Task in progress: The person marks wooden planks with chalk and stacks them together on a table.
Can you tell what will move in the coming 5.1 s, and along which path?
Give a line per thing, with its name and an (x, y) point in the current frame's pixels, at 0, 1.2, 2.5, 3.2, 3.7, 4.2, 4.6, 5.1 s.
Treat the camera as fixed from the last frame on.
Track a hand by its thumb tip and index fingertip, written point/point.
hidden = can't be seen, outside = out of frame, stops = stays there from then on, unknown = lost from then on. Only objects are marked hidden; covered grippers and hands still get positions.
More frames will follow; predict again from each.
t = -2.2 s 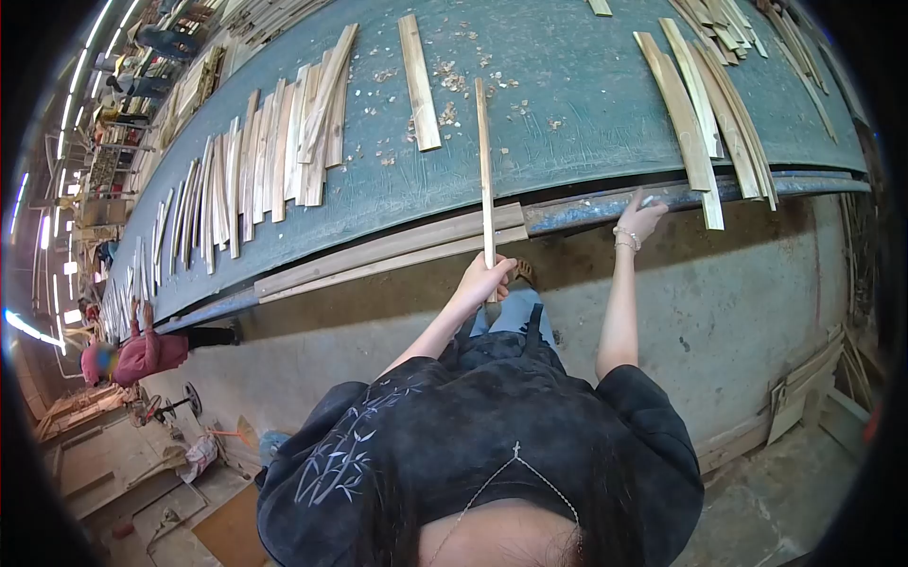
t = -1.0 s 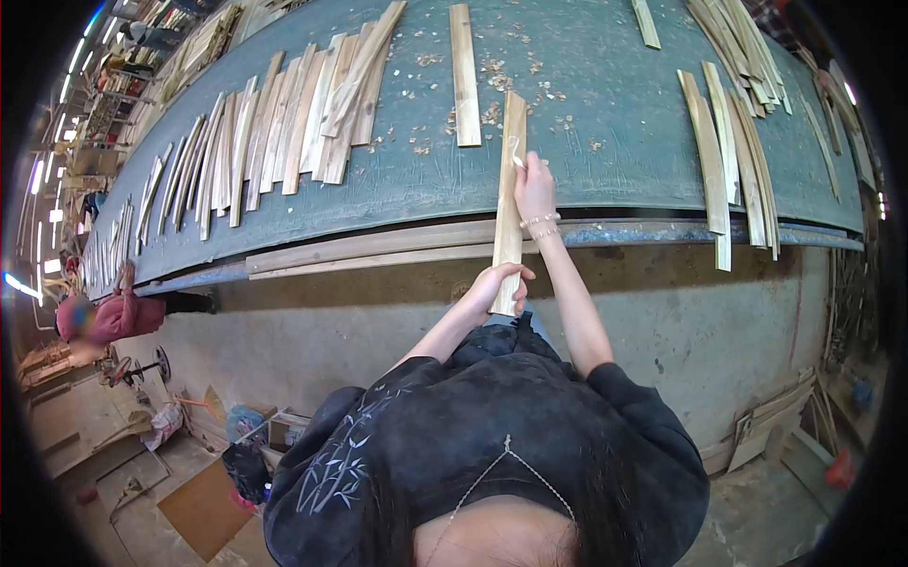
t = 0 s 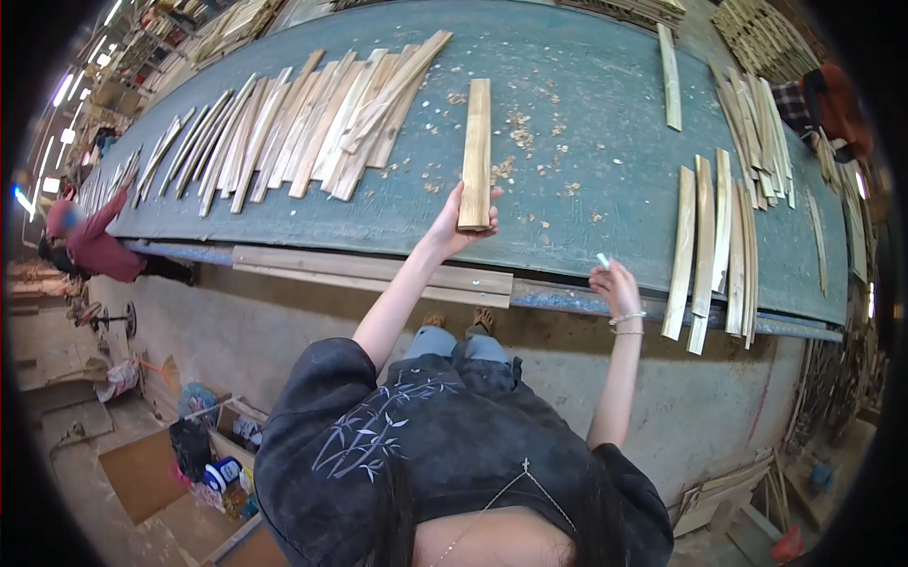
white chalk piece: (603, 259) hidden (524, 230) (488, 222) (654, 266) (493, 198) (465, 196) (462, 197)
chalk-marked wooden plank: (477, 153) (392, 99) (486, 190) (488, 188) (646, 220) (668, 236) stops
knotted brown wooden plank: hidden hidden hidden hidden hidden (381, 101) (344, 125) (331, 127)
left hand: (466, 185)/(500, 195) (357, 133)/(364, 130) (468, 244)/(467, 231) (469, 243)/(471, 233) (426, 166)/(419, 166) (370, 169)/(350, 145) (331, 157)/(361, 160) (334, 176)/(344, 172)
right hand: (611, 262)/(601, 263) (405, 173)/(441, 174) (521, 232)/(529, 232) (495, 222)/(490, 224) (656, 266)/(653, 276) (499, 192)/(492, 198) (467, 189)/(459, 197) (464, 189)/(460, 197)

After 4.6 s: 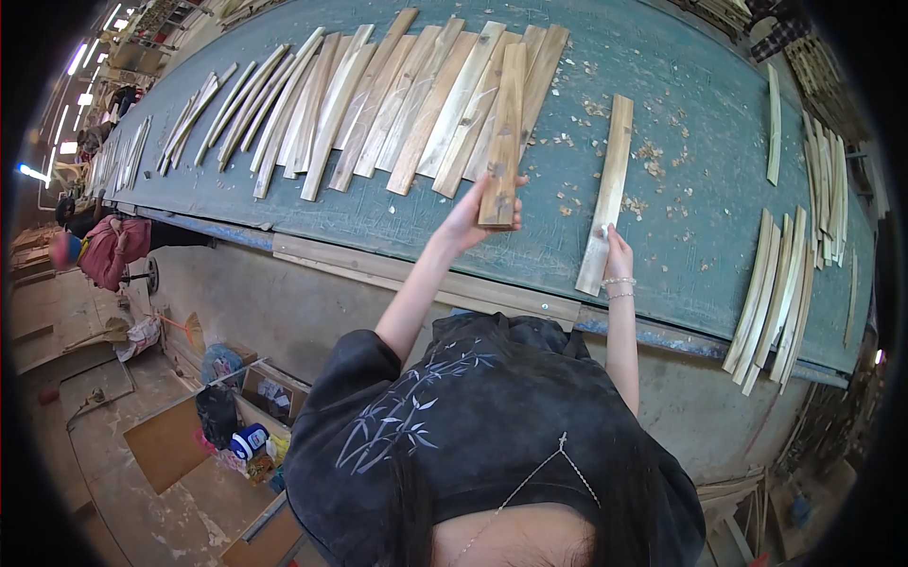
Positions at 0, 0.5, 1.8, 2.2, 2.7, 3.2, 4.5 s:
white chalk piece: (606, 231) (601, 230) (606, 242) (620, 248) (588, 246) (632, 251) hidden
pale wooden plank: (610, 191) (605, 194) (605, 203) (612, 208) (574, 198) (638, 207) hidden
knotted brown wooden plank: (504, 135) (476, 127) (593, 199) (602, 206) (587, 203) (645, 210) hidden
tan wooden plank: (542, 85) (542, 85) (542, 85) (535, 127) (602, 206) (645, 212) (807, 158)
knotted yellowish wooden plank: hidden hidden hidden hidden (474, 117) hidden (487, 99)
left hand: (488, 175)/(523, 185) (476, 191)/(495, 192) (523, 166)/(496, 134) (514, 166)/(536, 181) (567, 277)/(563, 264) (618, 291)/(609, 272) (463, 169)/(435, 153)
right hand: (610, 226)/(597, 229) (608, 225)/(596, 229) (617, 238)/(602, 247) (626, 242)/(611, 252) (598, 241)/(586, 247) (646, 245)/(626, 250) (787, 159)/(786, 167)

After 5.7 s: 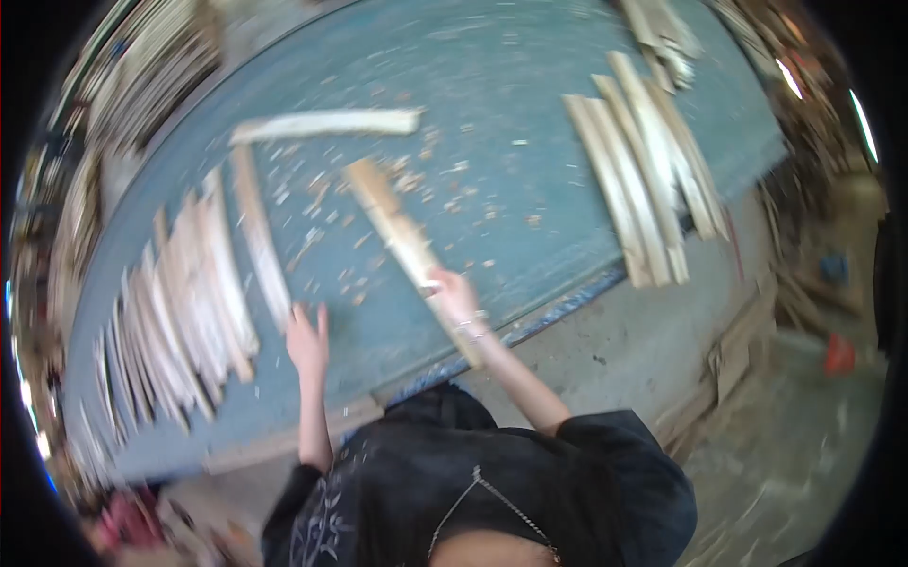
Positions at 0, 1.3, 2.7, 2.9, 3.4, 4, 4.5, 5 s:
white chalk piece: (430, 288) hidden (328, 342) (302, 343) (237, 323) (215, 328) (301, 393) (388, 285)
knotted yellowish wooden plank: (411, 255) (447, 252) (320, 289) (297, 296) (229, 292) (205, 304) (202, 311) (202, 311)
light wooden plank: (260, 234) (602, 226) hidden hidden hidden hidden hidden hidden
light wooden plank: hidden (223, 253) (344, 358) (321, 361) (267, 353) hidden hidden (232, 369)
reddish-brown wooden plank: hidden (202, 289) (287, 344) (267, 349) (223, 331) (216, 322) stops
tan wooden plank: hidden hidden (167, 366) (167, 366) (160, 350) (153, 358) (281, 321) (530, 256)
left hand: (323, 310)/(306, 305) (245, 337)/(233, 334) (210, 354)/(182, 358) (202, 355)/(177, 362) (178, 370)/(167, 366) (156, 376)/(159, 375) (231, 366)/(232, 354) (183, 345)/(168, 343)
right hand: (431, 279)/(427, 278) (630, 281)/(643, 273) (324, 334)/(330, 343) (298, 335)/(307, 343) (231, 316)/(242, 319) (212, 322)/(218, 317) (300, 385)/(305, 396) (385, 279)/(387, 282)

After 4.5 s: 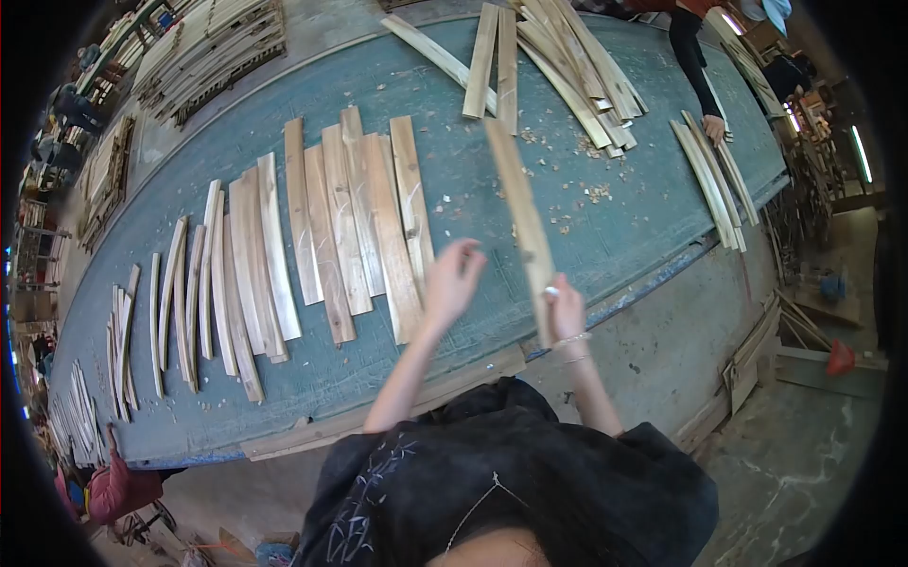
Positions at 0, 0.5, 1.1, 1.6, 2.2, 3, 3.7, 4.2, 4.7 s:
white chalk piece: (550, 291) (595, 219) (423, 226) (410, 227) (397, 234) (424, 301) (332, 362) (359, 350) (501, 145)
knotted yellowish wooden plank: (413, 198) (413, 198) (394, 206) (374, 227) (379, 235) (411, 306) (400, 300) stops
reddish-brown wooden plank: (392, 238) (392, 238) (391, 239) (365, 264) (387, 290) (388, 345) (379, 320) stops
long chalk-marked wooden plank: (301, 210) (300, 199) (321, 204) (362, 189) (371, 194) (371, 263) (347, 194) stops
brown wooden plank: (326, 244) (326, 244) (311, 266) (313, 255) (334, 266) (334, 354) (291, 364) stops
chalk-marked tan wooden plank: (345, 220) (345, 220) (340, 222) (352, 214) (354, 213) (345, 274) (336, 278) stops
tan wooden plank: (522, 227) (673, 215) stops
whitish wooden plank: (277, 244) (277, 244) (277, 244) (277, 244) (277, 244) (277, 244) (264, 274) (329, 289) (513, 84)
left hand: (478, 256)/(473, 247) (322, 264)/(296, 260) (311, 267)/(302, 267) (323, 245)/(315, 249) (363, 254)/(342, 254) (368, 340)/(367, 337) (277, 347)/(276, 349) (279, 349)/(245, 329) (255, 346)/(277, 337)
right hand: (559, 278)/(549, 296) (598, 212)/(589, 219) (426, 219)/(417, 229) (422, 214)/(410, 226) (399, 219)/(398, 238) (424, 286)/(426, 311) (332, 350)/(319, 354) (354, 340)/(356, 347) (491, 140)/(509, 149)

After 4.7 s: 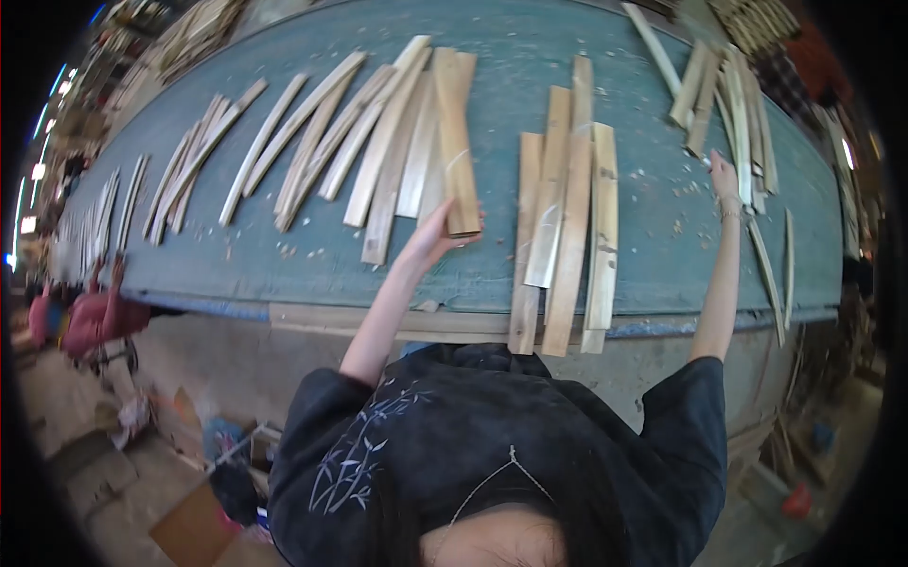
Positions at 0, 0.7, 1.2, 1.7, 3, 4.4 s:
white chalk piece: (707, 160) (507, 193) (508, 197) (521, 211) (487, 221) (732, 311)
brown wooden plank: (457, 142) (468, 152) (485, 169) (501, 161) (482, 180) hidden
chalk-marked wooden plank: hidden (447, 145) (447, 145) (450, 161) (468, 181) hidden
pale wooden plank: (421, 142) (421, 142) (421, 142) (421, 142) (424, 166) (740, 257)
left hand: (452, 199)/(477, 203) (479, 225)/(460, 222) (432, 211)/(405, 183) (440, 206)/(478, 224) (414, 217)/(428, 224) (670, 301)/(665, 290)
right hand: (705, 153)/(707, 165) (508, 181)/(498, 199) (508, 190)/(495, 203) (533, 200)/(515, 218) (500, 206)/(487, 231) (743, 308)/(730, 312)

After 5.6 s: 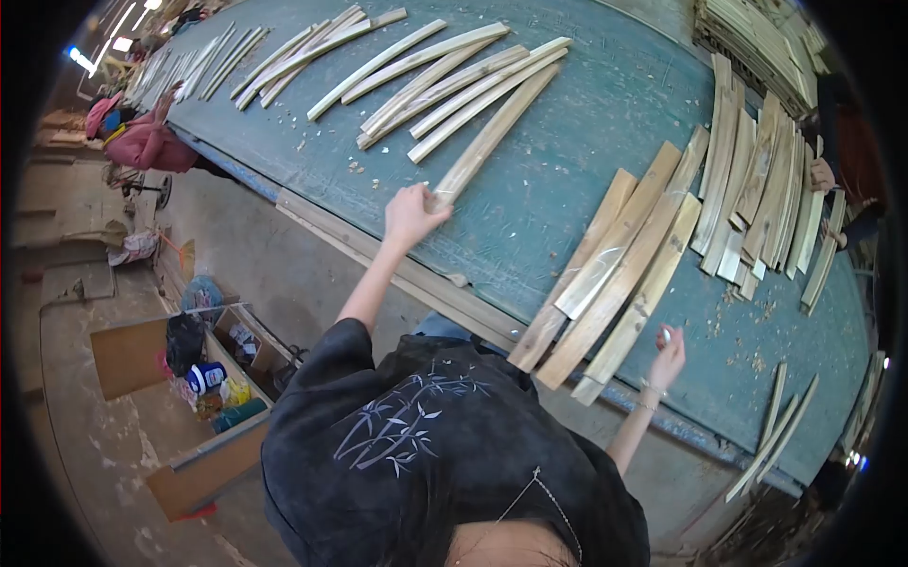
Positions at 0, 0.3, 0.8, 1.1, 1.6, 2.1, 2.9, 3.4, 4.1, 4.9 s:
white chalk piece: (665, 335) (518, 241) (517, 218) (585, 112) (486, 208) (574, 225) (687, 256) (630, 254) (596, 229) (630, 93)
knotted yellowish wooden plank: (645, 301) (645, 301) (645, 301) (645, 301) (645, 301) (645, 301) (653, 276) (592, 282) (546, 277) (546, 277)
reddish-brown wooden plank: (617, 286) (617, 286) (617, 286) (617, 286) (617, 286) (617, 286) (617, 286) (566, 273) (524, 265) (524, 265)
long chalk-marked wooden plank: (681, 177) (681, 177) (681, 177) (681, 177) (681, 177) (681, 177) (681, 177) (645, 148) (593, 132) (611, 139)
brown wooden plank: (579, 262) (579, 262) (579, 262) (579, 262) (579, 262) (579, 262) (579, 262) (545, 228) (486, 242) (486, 242)
chalk-marked tan wooden plank: (621, 234) (621, 234) (621, 234) (621, 234) (621, 234) (621, 234) (621, 234) (575, 212) (525, 207) (525, 207)
grey-brown wooden plank: (497, 135) (506, 152) (551, 159) (608, 66) (593, 65) stops
yellowish wooden plank: (487, 102) (487, 102) (488, 101) (471, 132) (505, 176) (730, 159) (671, 144) stops
pale knotted wooden plank: (487, 85) (487, 85) (487, 85) (487, 85) (487, 85) (479, 104) (519, 143) (541, 172) (502, 181) (436, 126)
left hand: (446, 214)/(425, 193) (469, 232)/(450, 211) (425, 151)/(414, 117) (405, 149)/(431, 165) (436, 197)/(440, 186) (433, 138)/(446, 142) (517, 195)/(519, 208) (549, 235)/(554, 238) (480, 240)/(488, 242) (391, 159)/(410, 165)
right hand: (677, 332)/(662, 329) (531, 230)/(511, 240) (532, 210)/(510, 224) (594, 108)/(574, 120) (498, 202)/(478, 211) (727, 194)/(709, 207) (696, 251)/(678, 259) (642, 251)/(620, 259) (605, 224)/(602, 232) (630, 82)/(635, 90)

